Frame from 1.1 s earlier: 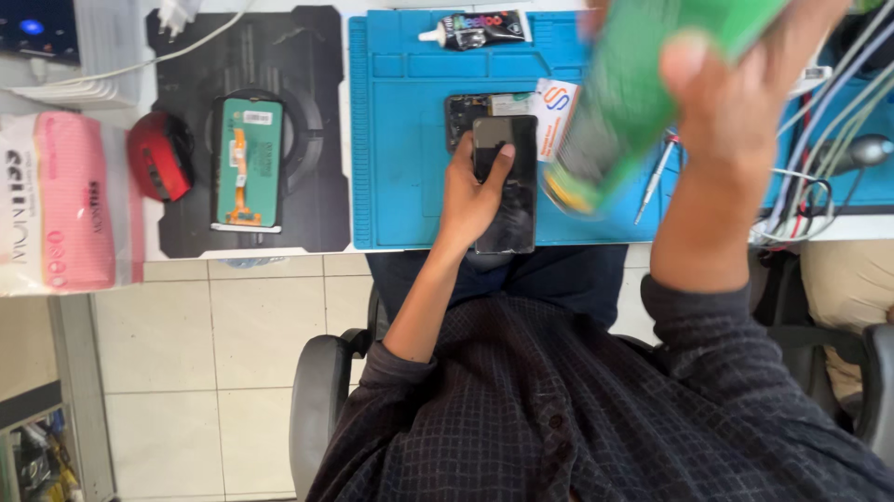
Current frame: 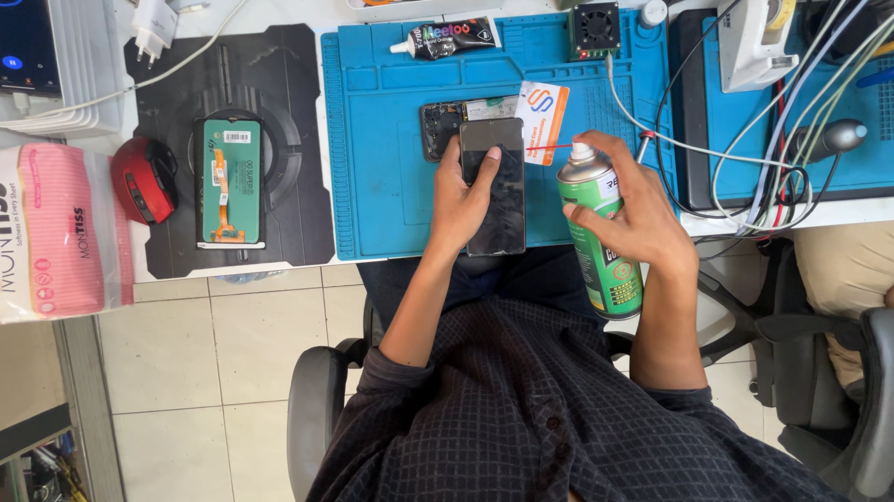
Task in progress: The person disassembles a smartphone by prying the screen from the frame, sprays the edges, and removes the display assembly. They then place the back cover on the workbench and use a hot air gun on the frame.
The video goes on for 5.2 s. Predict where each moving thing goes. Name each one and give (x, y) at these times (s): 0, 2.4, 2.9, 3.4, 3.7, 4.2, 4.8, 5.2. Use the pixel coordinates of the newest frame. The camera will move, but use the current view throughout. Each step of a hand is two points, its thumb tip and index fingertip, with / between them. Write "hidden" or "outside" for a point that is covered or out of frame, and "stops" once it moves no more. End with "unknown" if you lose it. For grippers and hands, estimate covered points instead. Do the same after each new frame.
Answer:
green spray can: (601, 234) (320, 2) stops
white and orange plastic card: (542, 120) hidden (546, 121) (568, 115) (560, 151) (556, 151) (552, 169) (563, 171)
phone display panel: (493, 187) (492, 190) (501, 186) (512, 183) (505, 172) (497, 168) (490, 159) (481, 153)
phone mid-frame: (493, 187) (492, 190) (501, 186) (512, 183) (505, 172) (497, 168) (490, 159) (481, 153)
left hand: (496, 150)/(492, 134) (495, 152)/(489, 142) (504, 148)/(498, 135) (516, 147)/(509, 132) (505, 136)/(499, 127) (495, 131)/(490, 123) (479, 124)/(475, 115) (459, 121)/(459, 110)

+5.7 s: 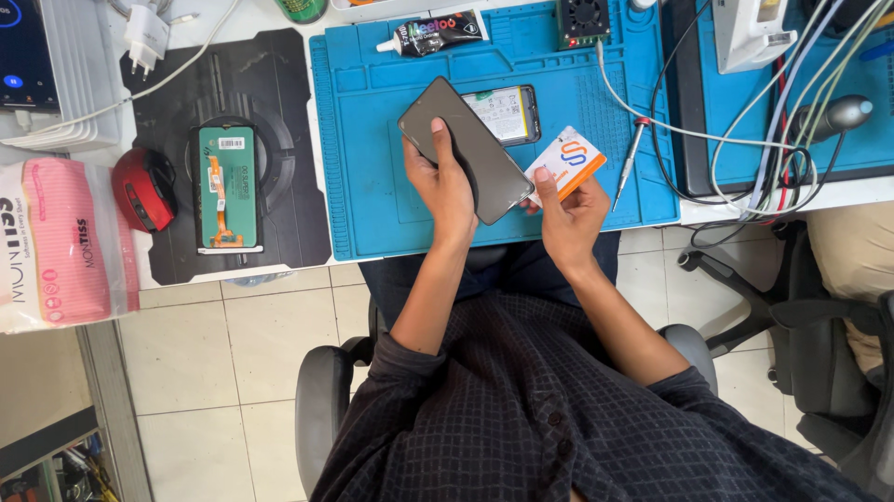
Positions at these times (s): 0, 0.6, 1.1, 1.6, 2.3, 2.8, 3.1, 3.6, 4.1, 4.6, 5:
white and orange plastic card: (564, 165) (564, 166) (550, 153) (581, 112) (584, 118) (561, 108) (556, 135) (559, 145) (562, 154) (560, 172) (558, 177)
phone display panel: (467, 151) (464, 153) (483, 153) (513, 155) (519, 151) (520, 152) (515, 151) (517, 155) stops
phone mid-frame: (467, 151) (464, 153) (483, 153) (513, 153) (519, 145) stops
left hand: (435, 122)/(441, 115) (432, 126)/(438, 116) (471, 121)/(466, 106) (543, 160)/(507, 112) (553, 163)/(491, 83) (550, 158)/(510, 99) (545, 156)/(500, 97) (544, 158)/(502, 107) (545, 159)/(501, 110) (548, 163)/(502, 112) (553, 164)/(508, 113)
right hand: (540, 173)/(538, 176) (541, 171)/(538, 173) (528, 168)/(528, 168) (551, 129)/(552, 128) (555, 137)/(558, 137) (556, 133)/(586, 94) (546, 145)/(554, 128) (546, 159)/(553, 154) (551, 156)/(557, 148) (552, 177)/(550, 171) (551, 182)/(550, 178)

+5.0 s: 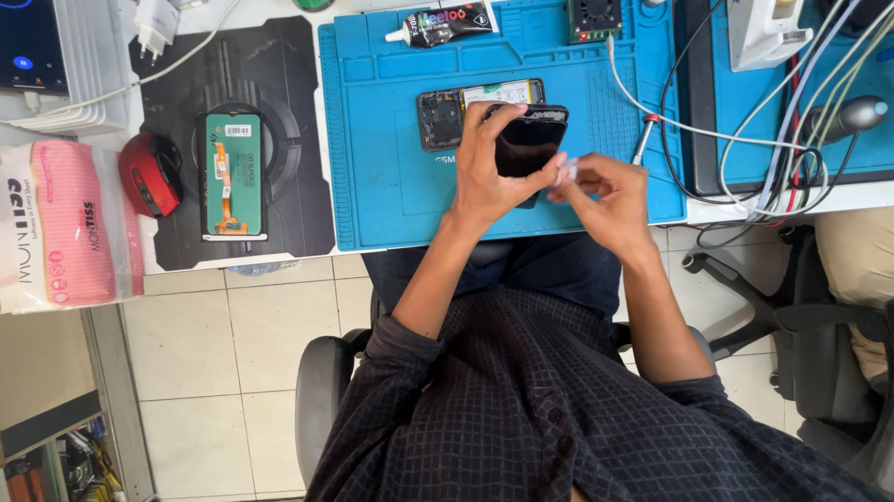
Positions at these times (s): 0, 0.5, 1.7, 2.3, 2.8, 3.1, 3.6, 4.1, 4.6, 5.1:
white and orange plastic card: (566, 173) (561, 187) (528, 183) (548, 163) (554, 154) (536, 164) (558, 153) (569, 144) (600, 112) hidden
phone display panel: (529, 151) (531, 153) (499, 248) (462, 227) (478, 242) (482, 263) (504, 258) (512, 243) (549, 215) (545, 200)
phone mid-frame: (531, 144) (535, 131) (533, 141) (578, 120) (564, 111) (537, 119) (515, 108) (464, 88) (426, 130) (409, 158)
left hand: (562, 159)/(517, 106) (564, 166)/(520, 116) (540, 258)/(476, 240) (475, 268)/(401, 193) (446, 194)/(468, 152) (495, 186)/(503, 158) (491, 166)/(499, 154) (464, 158)/(469, 145) (458, 179)/(454, 161) (455, 196)/(433, 171)
right hand: (559, 178)/(557, 174) (547, 194)/(551, 188) (543, 191)/(555, 191) (560, 177)/(575, 181) (563, 164)/(577, 164) (548, 168)/(561, 163) (567, 166)/(568, 164) (573, 167)/(590, 142) (611, 111)/(630, 82) unknown

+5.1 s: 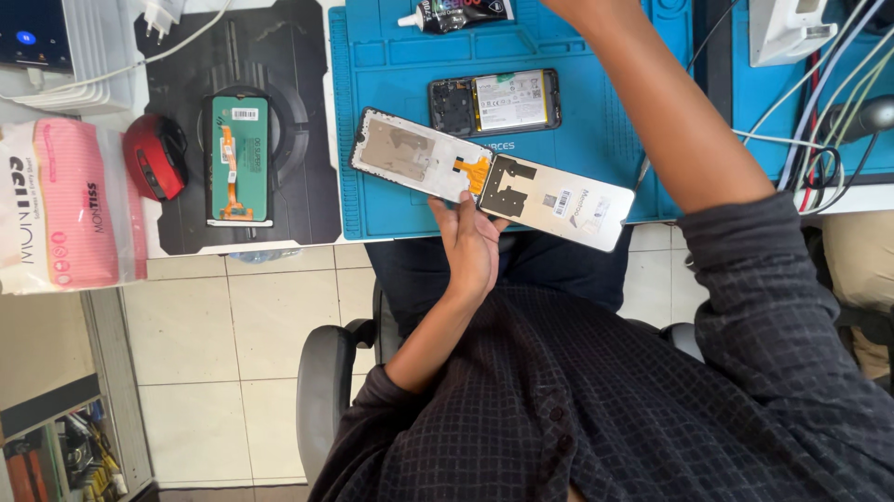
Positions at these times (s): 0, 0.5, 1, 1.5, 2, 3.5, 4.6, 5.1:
phone display panel: (556, 202) (553, 175) (556, 162) (578, 146) (603, 139) (560, 118) (593, 113) (590, 111)
phone mid-frame: (420, 156) (409, 139) (424, 154) (411, 162) (430, 173) (491, 134) (542, 135) (543, 129)
left hand: (465, 195)/(444, 170) (466, 174)/(430, 144) (480, 163)/(471, 122) (476, 156)/(463, 121) (493, 165)/(464, 124) (540, 196)/(458, 129) (499, 159)/(511, 142) (492, 168)/(501, 170)

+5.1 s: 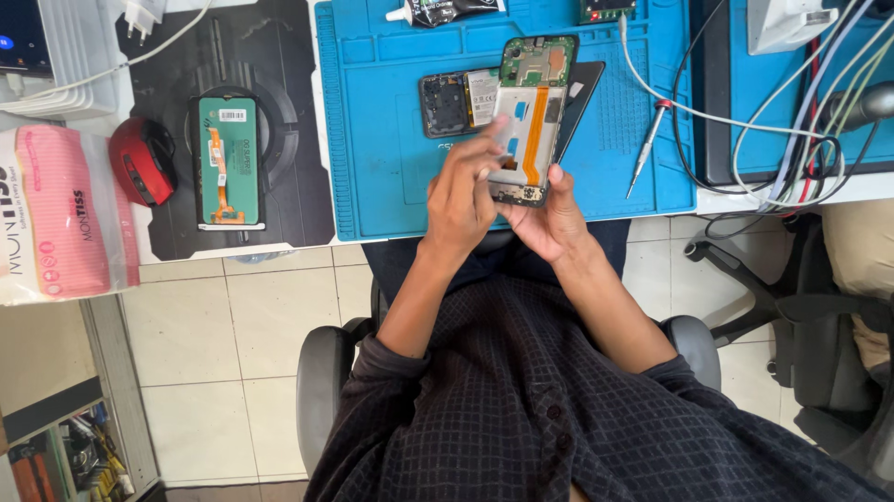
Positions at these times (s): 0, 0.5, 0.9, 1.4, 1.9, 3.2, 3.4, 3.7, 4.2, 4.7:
phone display panel: (581, 100) (602, 85) (583, 69) (531, 86) (543, 78) (612, 66) (624, 62) (624, 63) (655, 67) (617, 80)
phone mid-frame: (534, 120) (543, 108) (526, 94) (486, 86) (455, 99) (461, 118) (463, 128) (468, 132) (491, 159) (498, 190)
left hand: (481, 162)/(490, 164) (489, 200)/(493, 192) (488, 186)/(496, 158) (518, 148)/(475, 72) (469, 127)/(471, 86) (467, 131)/(464, 93) (486, 144)/(439, 89) (503, 161)/(400, 96) (501, 188)/(428, 133) (480, 193)/(495, 153)
right hand: (560, 166)/(508, 144) (565, 160)/(509, 131) (535, 168)/(520, 113) (507, 179)/(517, 84) (520, 153)/(529, 74) (596, 121)/(567, 64) (592, 98)/(575, 68) (591, 87)/(573, 71) (615, 93)/(616, 65) (612, 107)/(576, 75)

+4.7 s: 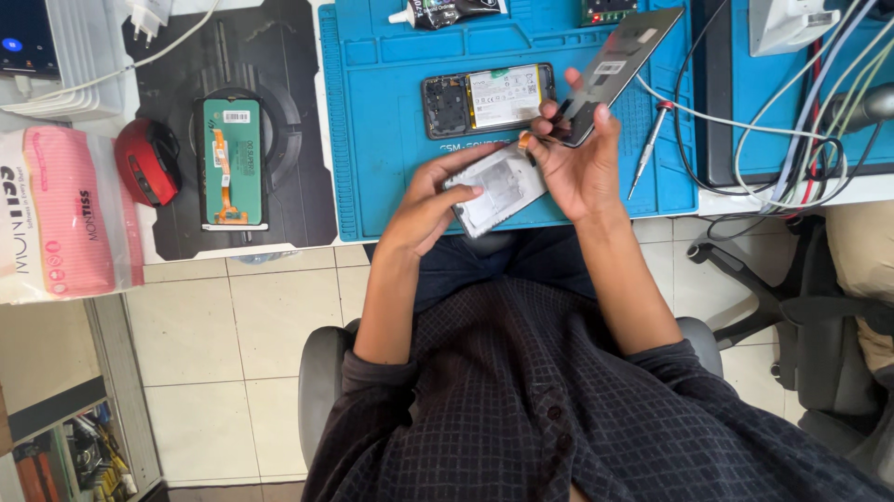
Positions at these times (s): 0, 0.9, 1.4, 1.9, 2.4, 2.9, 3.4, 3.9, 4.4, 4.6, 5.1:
phone display panel: (615, 77) (665, 76) (672, 60) (627, 66) (524, 85) (502, 113) (495, 86) (499, 95) (499, 96) (504, 81) (511, 15)
phone mid-frame: (496, 188) (504, 199) (501, 174) (508, 171) (496, 173) stops
left hand: (477, 191)/(493, 151) (471, 201)/(514, 143) (492, 175)/(510, 135) (502, 210)/(504, 122) (532, 199)/(451, 61) (495, 119)/(438, 23) (472, 97)/(439, 58) (476, 145)/(452, 73) (468, 149)/(450, 49) (468, 147)/(439, 28) (409, 37)/outside
right hand: (610, 104)/(574, 72) (639, 113)/(620, 62) (624, 121)/(630, 38) (617, 127)/(581, 48) (572, 103)/(518, 76) (553, 78)/(505, 104) (531, 118)/(539, 37) (534, 130)/(537, 55) (538, 126)/(547, 61) (545, 110)/(561, 46) (552, 54)/(587, 18)

